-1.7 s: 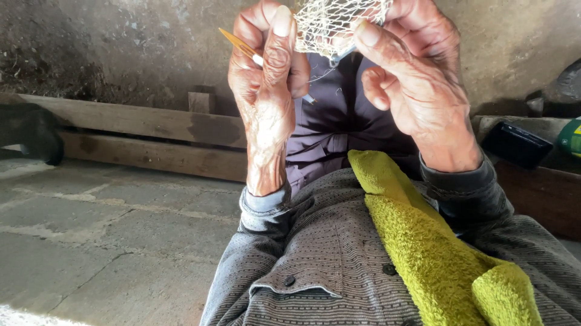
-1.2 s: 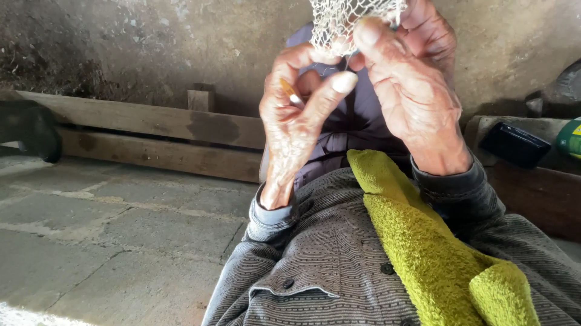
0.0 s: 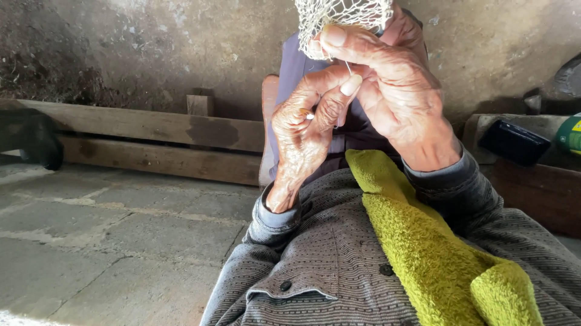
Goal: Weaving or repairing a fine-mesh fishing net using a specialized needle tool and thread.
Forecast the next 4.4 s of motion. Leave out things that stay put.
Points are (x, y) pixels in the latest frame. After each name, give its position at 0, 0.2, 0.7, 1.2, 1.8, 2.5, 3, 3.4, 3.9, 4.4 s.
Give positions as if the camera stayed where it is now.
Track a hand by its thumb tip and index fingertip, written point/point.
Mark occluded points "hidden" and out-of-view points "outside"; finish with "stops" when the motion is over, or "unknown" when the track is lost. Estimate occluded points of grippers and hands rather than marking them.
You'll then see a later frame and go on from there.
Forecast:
white mesh fishing net: (338, 16) (339, 17) (339, 10) (323, 5) outside outside (308, 1) (310, 7) (313, 11) (306, 15)
orange-tipped netting needle: (309, 116) (312, 116) (271, 46) (246, 53) (255, 39) (223, 84) (269, 66) (237, 57) (246, 27) (228, 29)
small blue mesh gauge stick: hidden hidden (342, 47) (342, 43) (356, 23) (319, 30) (324, 35) (328, 39) (326, 41) (323, 45)
left hand: (351, 87)/(354, 72) (353, 92)/(357, 79) (297, 9)/(308, 4) (269, 15)/(278, 14) outside/(291, 3) (180, 53)/(235, 53) (273, 75)/(277, 53) (260, 54)/(266, 32) (271, 3)/(273, 15) (251, 6)/(253, 23)
right hand: (329, 35)/(335, 29) (330, 35)/(334, 37) (356, 17)/(361, 7) (374, 4)/outside outside (352, 8)/(337, 1) (353, 14)/(339, 7) (358, 15)/(345, 9) (351, 16)/(342, 9) (350, 17)/(342, 11)

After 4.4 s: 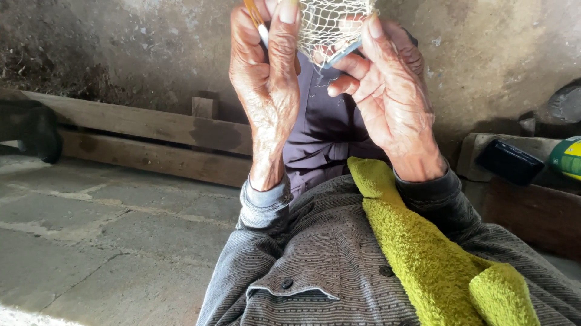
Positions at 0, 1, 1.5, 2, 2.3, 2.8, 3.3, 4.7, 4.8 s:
orange-tipped netting needle: (263, 33) (270, 52) (273, 60) (285, 86) (277, 87) (271, 76) (274, 70) (270, 96) (272, 95)
left hand: (287, 13)/(286, 28) (272, 21)/(297, 24) (290, 66)/(287, 52) (313, 79)/(315, 81) (307, 79)/(309, 84) (303, 52)/(301, 42) (310, 40)/(309, 47) (305, 71)/(303, 75) (306, 72)/(303, 77)
right hand: (370, 30)/(363, 24) (381, 33)/(376, 27) (379, 35)/(373, 28) (385, 30)/(372, 28) (380, 31)/(371, 28) (376, 33)/(366, 31) (372, 35)/(363, 37) (360, 54)/(361, 27) (343, 70)/(358, 26)

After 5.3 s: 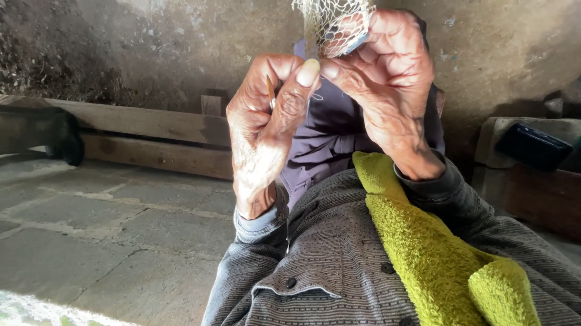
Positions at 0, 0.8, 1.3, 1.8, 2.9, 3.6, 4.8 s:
white mesh fishing net: (334, 24) (317, 29) (309, 28) (312, 23) (317, 29) stops
orange-tipped netting needle: (272, 100) (249, 94) (247, 111) hidden (283, 90) (271, 100) (284, 89)
small blue mesh gauge stick: (356, 44) (331, 76) (321, 73) (321, 69) (328, 68) (329, 63) (328, 68)
left hand: (310, 76)/(307, 89) (286, 67)/(284, 81) (284, 87)/(282, 99) (228, 106)/(263, 89) (302, 84)/(296, 78) (271, 106)/(270, 99) (303, 86)/(299, 78)
right hand: (325, 69)/(359, 31) (344, 56)/(342, 47) (335, 48)/(345, 48) (324, 41)/(342, 40) (347, 40)/(353, 42) (353, 39)/(354, 34) (353, 44)/(354, 41)

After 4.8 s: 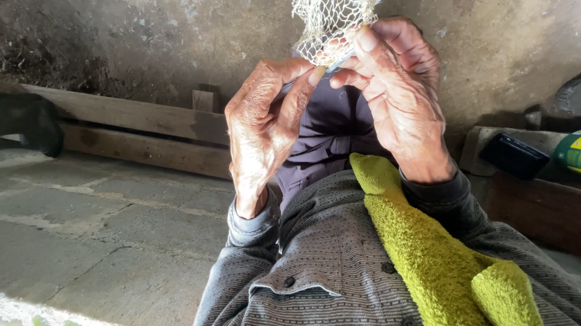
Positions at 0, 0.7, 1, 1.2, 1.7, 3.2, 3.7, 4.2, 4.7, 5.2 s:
white mesh fishing net: (330, 27) (333, 28) (335, 28) (338, 27) (334, 32) (361, 21) (367, 15) (369, 6) (367, 11) (368, 14)
orange-tipped netting needle: (295, 81) (294, 82) (297, 79) (294, 80) (309, 85) (363, 75) (370, 69) (387, 76) (417, 100) (406, 244)
small blue mesh gauge stick: (340, 63) (339, 67) (341, 70) (341, 75) (328, 93) hidden (359, 77) hidden hidden hidden
left hand: (315, 79)/(312, 71) (315, 74)/(311, 65) (322, 76)/(320, 70) (325, 76)/(322, 67) (316, 63)/(309, 70) (347, 84)/(360, 82) (249, 45)/(240, 8) (391, 88)/(389, 62) (457, 122)/(459, 115) (429, 231)/(423, 227)
right hand: (367, 40)/(367, 37) (361, 47)/(364, 41) (363, 46)/(364, 44) (365, 46)/(366, 45) (352, 68)/(363, 55) (379, 48)/(395, 40) (386, 40)/(402, 34) (389, 42)/(400, 32) (398, 45)/(400, 32) (392, 48)/(406, 38)

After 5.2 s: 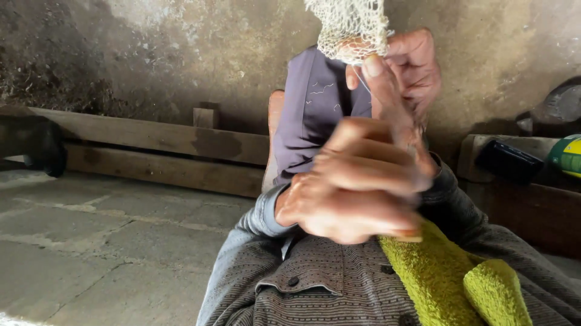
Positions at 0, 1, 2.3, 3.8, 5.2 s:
white mesh fishing net: (350, 29) (332, 37) (330, 44) (340, 39) (333, 41)
orange-tipped netting needle: (395, 235) (61, 273) (271, 77) (286, 100) (267, 71)
small blue mesh gauge stick: hidden (345, 75) (338, 83) (354, 74) (336, 85)
left hand: (415, 222)/(410, 218) (168, 248)/(168, 262) (302, 50)/(299, 57) (339, 89)/(316, 60) (310, 54)/(307, 58)
right hand: (373, 58)/(386, 49) (368, 52)/(362, 48) (365, 55)/(364, 50) (371, 57)/(368, 53) (353, 62)/(363, 54)

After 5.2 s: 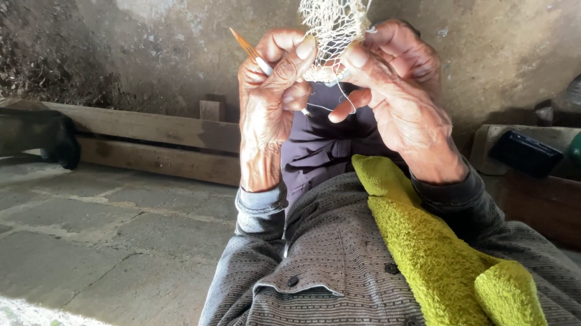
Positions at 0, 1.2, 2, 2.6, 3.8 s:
orange-tipped netting needle: (263, 66) (264, 72) (284, 113) (288, 119) (295, 116)
left hand: (308, 48)/(306, 51) (309, 55)/(306, 62) (307, 103)/(303, 95) (313, 100)/(307, 102) (319, 97)/(312, 100)
right hand: (354, 56)/(365, 47) (330, 63)/(363, 56) (325, 63)/(349, 44) (325, 59)/(354, 50) (326, 56)/(350, 50)

